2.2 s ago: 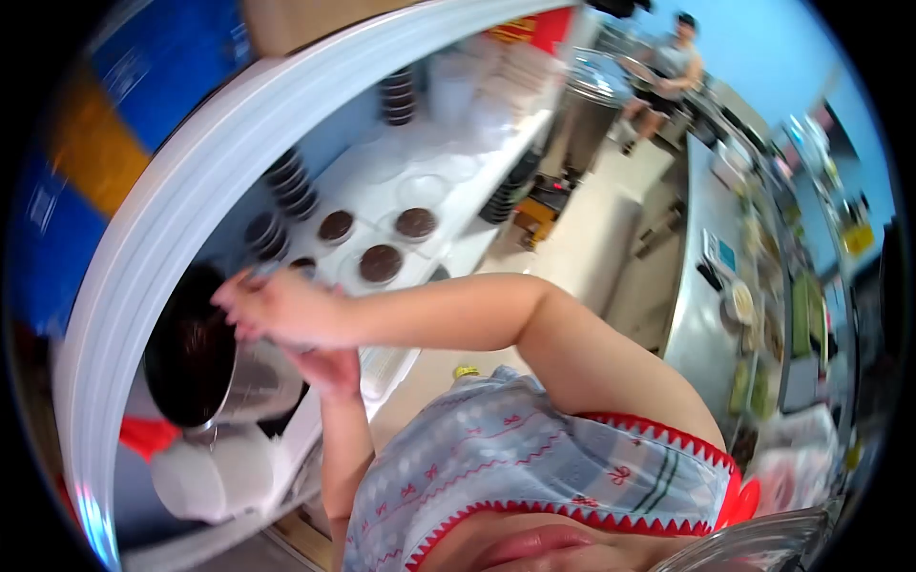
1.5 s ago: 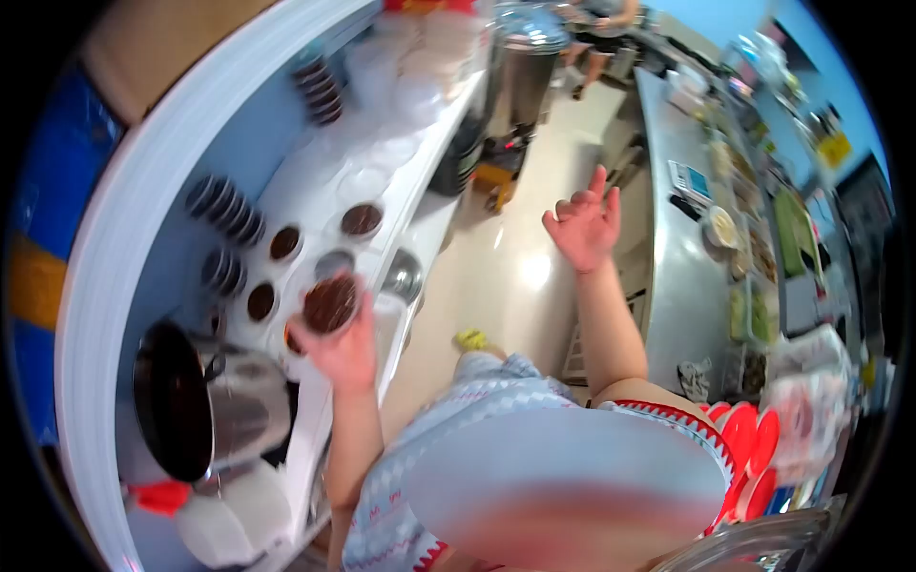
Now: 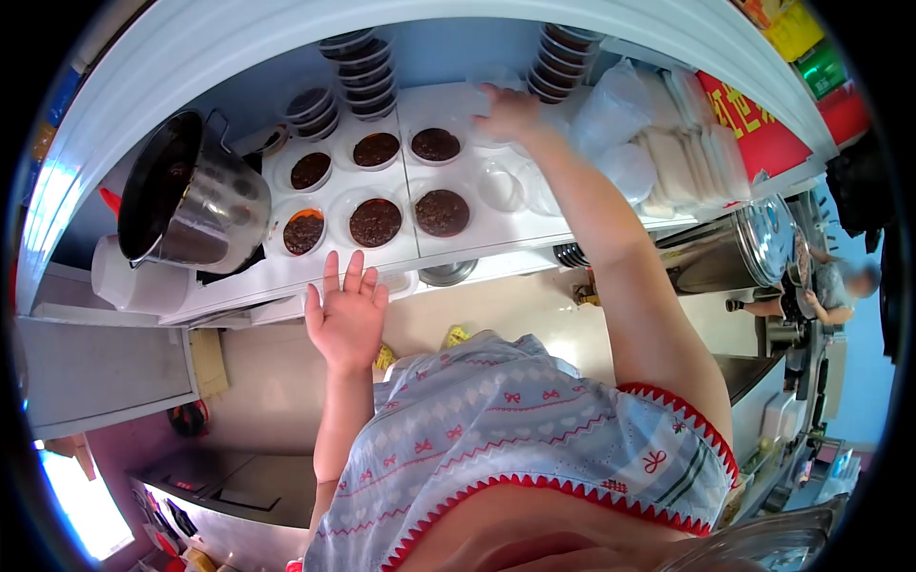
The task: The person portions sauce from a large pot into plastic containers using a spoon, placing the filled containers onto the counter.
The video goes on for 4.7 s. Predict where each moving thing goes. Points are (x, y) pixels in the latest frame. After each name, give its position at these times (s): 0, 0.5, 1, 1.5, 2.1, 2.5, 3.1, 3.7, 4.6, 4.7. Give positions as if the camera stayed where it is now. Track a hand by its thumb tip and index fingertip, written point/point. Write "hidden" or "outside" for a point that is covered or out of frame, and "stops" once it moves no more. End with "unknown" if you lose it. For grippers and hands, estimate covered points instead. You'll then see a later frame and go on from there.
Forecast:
long metal ladle: hidden hidden hidden (150, 228) (117, 282) (109, 289) (132, 244) (147, 207) (147, 188) (149, 187)
clear round plastic container: (494, 132) (531, 133) (342, 274) (205, 302) (197, 307) (202, 304) (201, 299) (201, 295) (224, 237) (228, 227)
left hand: (308, 288)/(334, 255) (318, 278)/(344, 247) (268, 286)/(313, 234) (166, 303)/(194, 272) (158, 296)/(193, 272) (165, 292)/(198, 274) (161, 289)/(196, 265) (161, 285)/(194, 262) (188, 244)/(212, 215) (192, 237)/(217, 205)
right hand: (475, 120)/(487, 89) (536, 84)/(545, 85) (363, 246)/(363, 231) (142, 241)/(147, 226) (132, 291)/(107, 283) (126, 313)/(107, 306) (131, 220)/(138, 234) (154, 176)/(155, 185) (143, 145)/(158, 162) (144, 143)/(160, 158)

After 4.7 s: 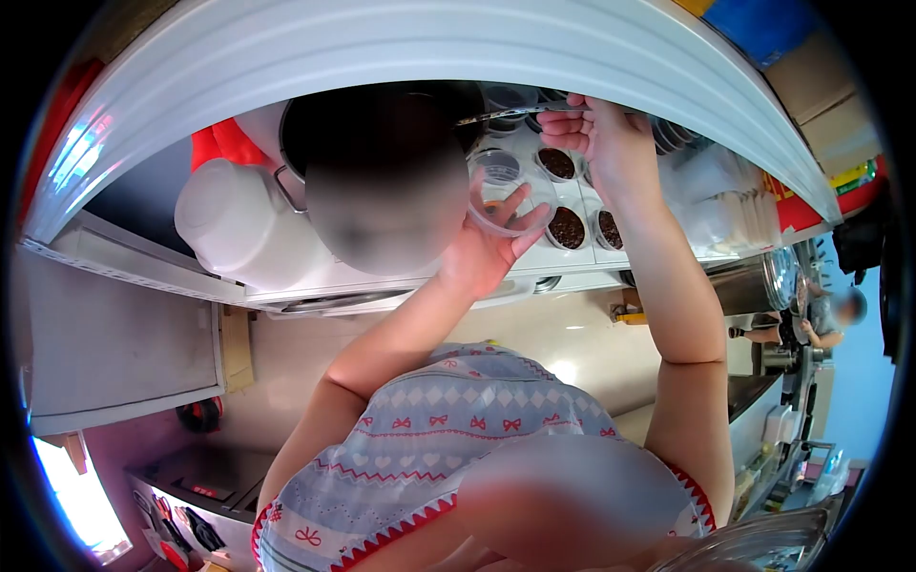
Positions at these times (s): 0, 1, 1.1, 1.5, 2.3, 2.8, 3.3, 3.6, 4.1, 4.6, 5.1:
long metal ladle: (508, 113) (606, 164) (610, 176) (609, 205) (615, 209) (594, 222) (604, 216) (604, 215) (613, 199) (513, 123) (522, 152)
clear round plastic container: (510, 196) (525, 173) (531, 170) (544, 167) (554, 167) (550, 177) (547, 177) (544, 176) (534, 182) (529, 212) (549, 257)
left hand: (462, 192)/(486, 168) (483, 166)/(513, 149) (489, 164)/(528, 150) (503, 162)/(548, 152) (515, 165)/(555, 150) (514, 172)/(552, 158) (512, 169)/(551, 157) (508, 169)/(547, 156) (499, 173)/(534, 152) (490, 195)/(526, 181) (515, 215)/(563, 224)
right hand: (589, 79)/(567, 99) (683, 158)/(666, 165) (676, 174)/(659, 180) (644, 263)/(641, 254) (634, 274)/(631, 268) (618, 294)/(617, 280) (625, 284)/(621, 277) (632, 277)/(630, 273) (669, 247)/(654, 241) (590, 124)/(555, 122) (546, 305)/(563, 247)

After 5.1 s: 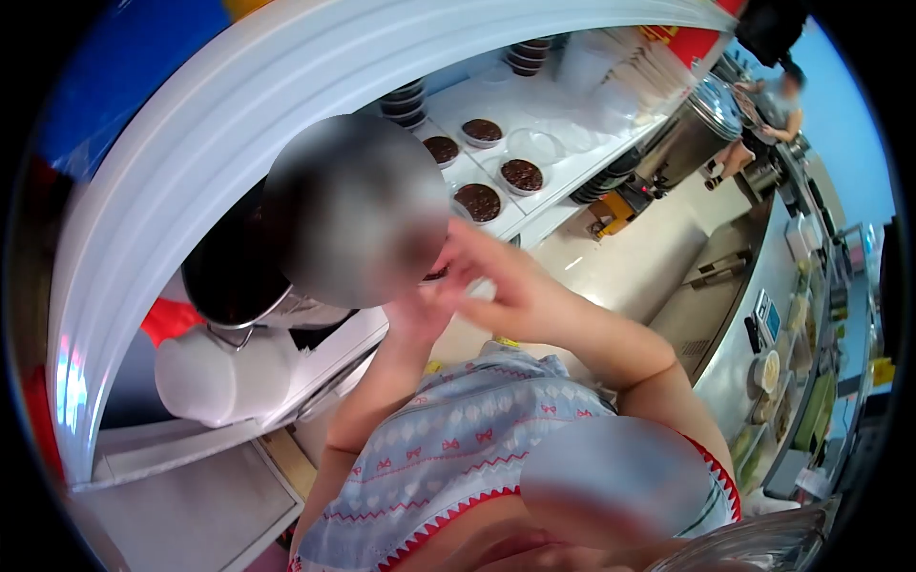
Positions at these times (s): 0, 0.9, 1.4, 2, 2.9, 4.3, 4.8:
long metal ladle: (337, 203) (376, 252) (376, 252) (376, 252) (376, 252) (290, 231) (275, 265)
clear round plastic container: (437, 263) (536, 100) (516, 110) stops
clear round plastic container: (534, 147) (534, 147) (534, 147) (541, 147) (560, 165) (375, 329) (376, 319)
left hand: (387, 247)/(437, 222) (514, 170)/(525, 152) (514, 200)/(517, 177) (550, 182)/(557, 170) (558, 165)/(543, 145) (326, 358)/(340, 310) (318, 349)/(339, 304)
right hand: (445, 317)/(426, 258) (562, 93)/(557, 98) (537, 101)/(537, 105) (574, 142)/(573, 155) (600, 152)/(609, 164) (308, 240)/(298, 222) (340, 268)/(292, 275)

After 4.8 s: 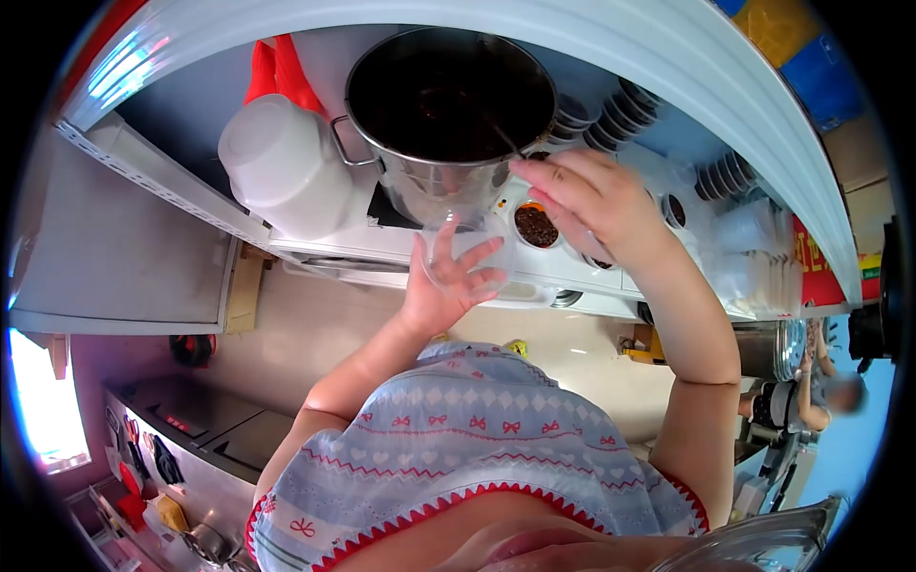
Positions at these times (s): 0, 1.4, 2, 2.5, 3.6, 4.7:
long metal ladle: (504, 140) (535, 115) (579, 113) (646, 188) (641, 250) (649, 248)
clear round plastic container: (468, 255) (489, 240) (540, 204) (554, 191) (582, 199) (574, 199)
left hand: (413, 232)/(461, 215) (436, 220)/(484, 206) (503, 190)/(530, 181) (523, 174)/(559, 170) (565, 177)/(604, 182) (556, 177)/(600, 182)
right hand: (544, 198)/(523, 163) (622, 100)/(597, 104) (653, 103)/(629, 108) (731, 193)/(711, 194) (650, 319)/(652, 307) (661, 315)/(660, 304)

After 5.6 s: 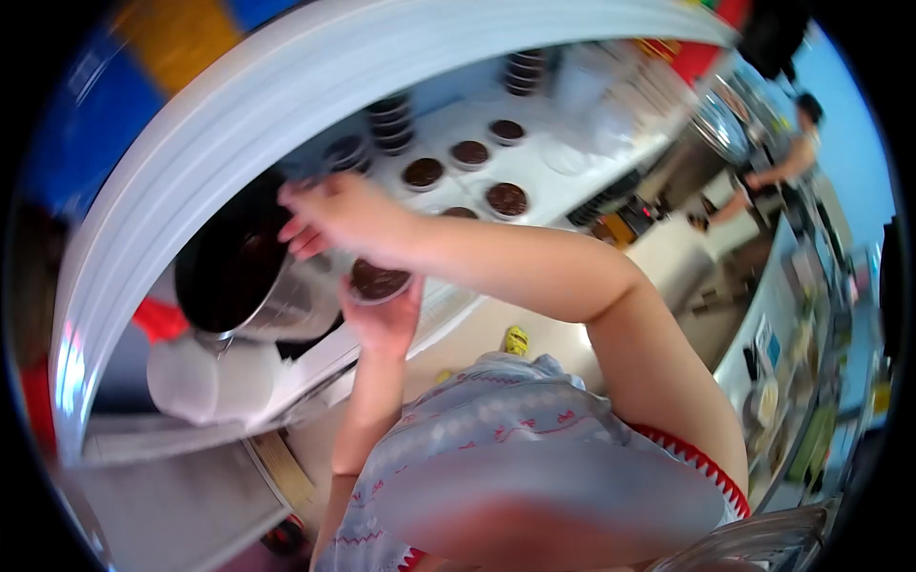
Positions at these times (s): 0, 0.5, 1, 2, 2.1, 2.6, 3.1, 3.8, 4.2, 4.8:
long metal ladle: (286, 229) hidden hidden hidden hidden hidden hidden (252, 252) (220, 323) (229, 305)
clear round plastic container: (379, 276) (486, 231) (564, 180) (540, 169) stops
clear round plastic container: (564, 156) (564, 156) (564, 156) (592, 169) (589, 178) (536, 216) (397, 343) (308, 359) (312, 353) (313, 353)
left hand: (342, 273)/(373, 242) (462, 220)/(502, 203) (548, 186)/(574, 178) (586, 180)/(582, 177) (594, 172)/(586, 167) (526, 227)/(530, 184) (368, 384)/(369, 320) (257, 389)/(269, 354) (264, 381)/(273, 351) (264, 379)/(274, 350)
right hand: (285, 196)/(285, 208) (562, 215)/(555, 213) (599, 172)/(596, 179) (617, 162)/(620, 175) (623, 166)/(631, 179) (675, 136)/(665, 145) (669, 314)/(651, 317) (256, 236)/(256, 234) (255, 330)/(226, 338) (236, 291)/(242, 293)

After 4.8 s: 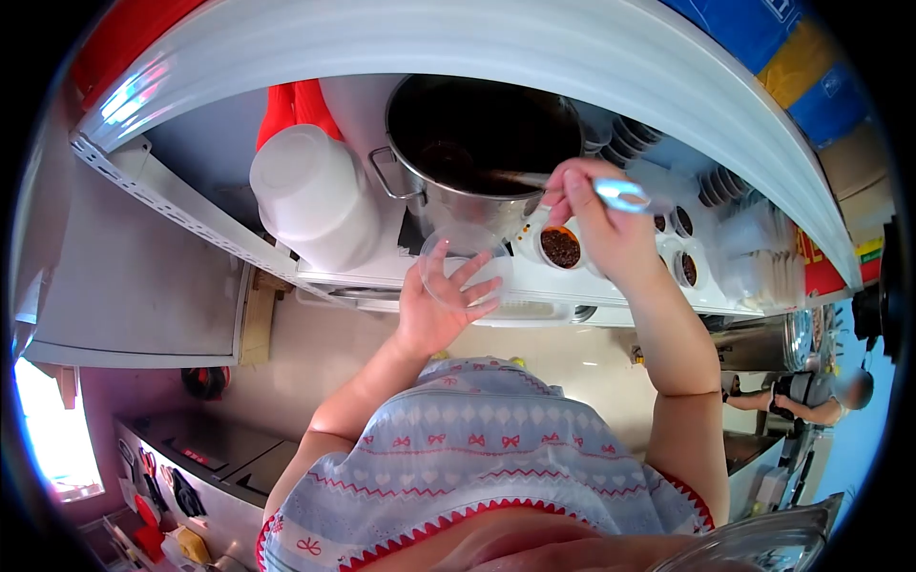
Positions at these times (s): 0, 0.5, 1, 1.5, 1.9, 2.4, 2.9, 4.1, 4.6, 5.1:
long metal ladle: (530, 179) (532, 146) (528, 190) (544, 187) (516, 223) (549, 195) (564, 153) (681, 280) (682, 287) (690, 280)
clear round plastic container: (465, 267) (466, 265) (461, 264) (469, 269) (467, 270) (468, 269) (503, 273) (626, 230) (647, 231) (648, 230)
left hand: (419, 256)/(453, 239) (419, 256)/(453, 239) (417, 256)/(449, 237) (425, 259)/(458, 240) (422, 258)/(455, 239) (425, 258)/(457, 239) (458, 254)/(491, 241) (595, 208)/(630, 213) (618, 205)/(645, 205) (624, 205)/(653, 208)
right hand: (564, 179)/(552, 183) (545, 184)/(540, 173) (553, 213)/(547, 206) (590, 194)/(576, 194) (542, 262)/(533, 252) (579, 199)/(567, 208) (639, 137)/(621, 144) (710, 318)/(699, 314) (685, 344)/(686, 338) (695, 337)/(697, 330)

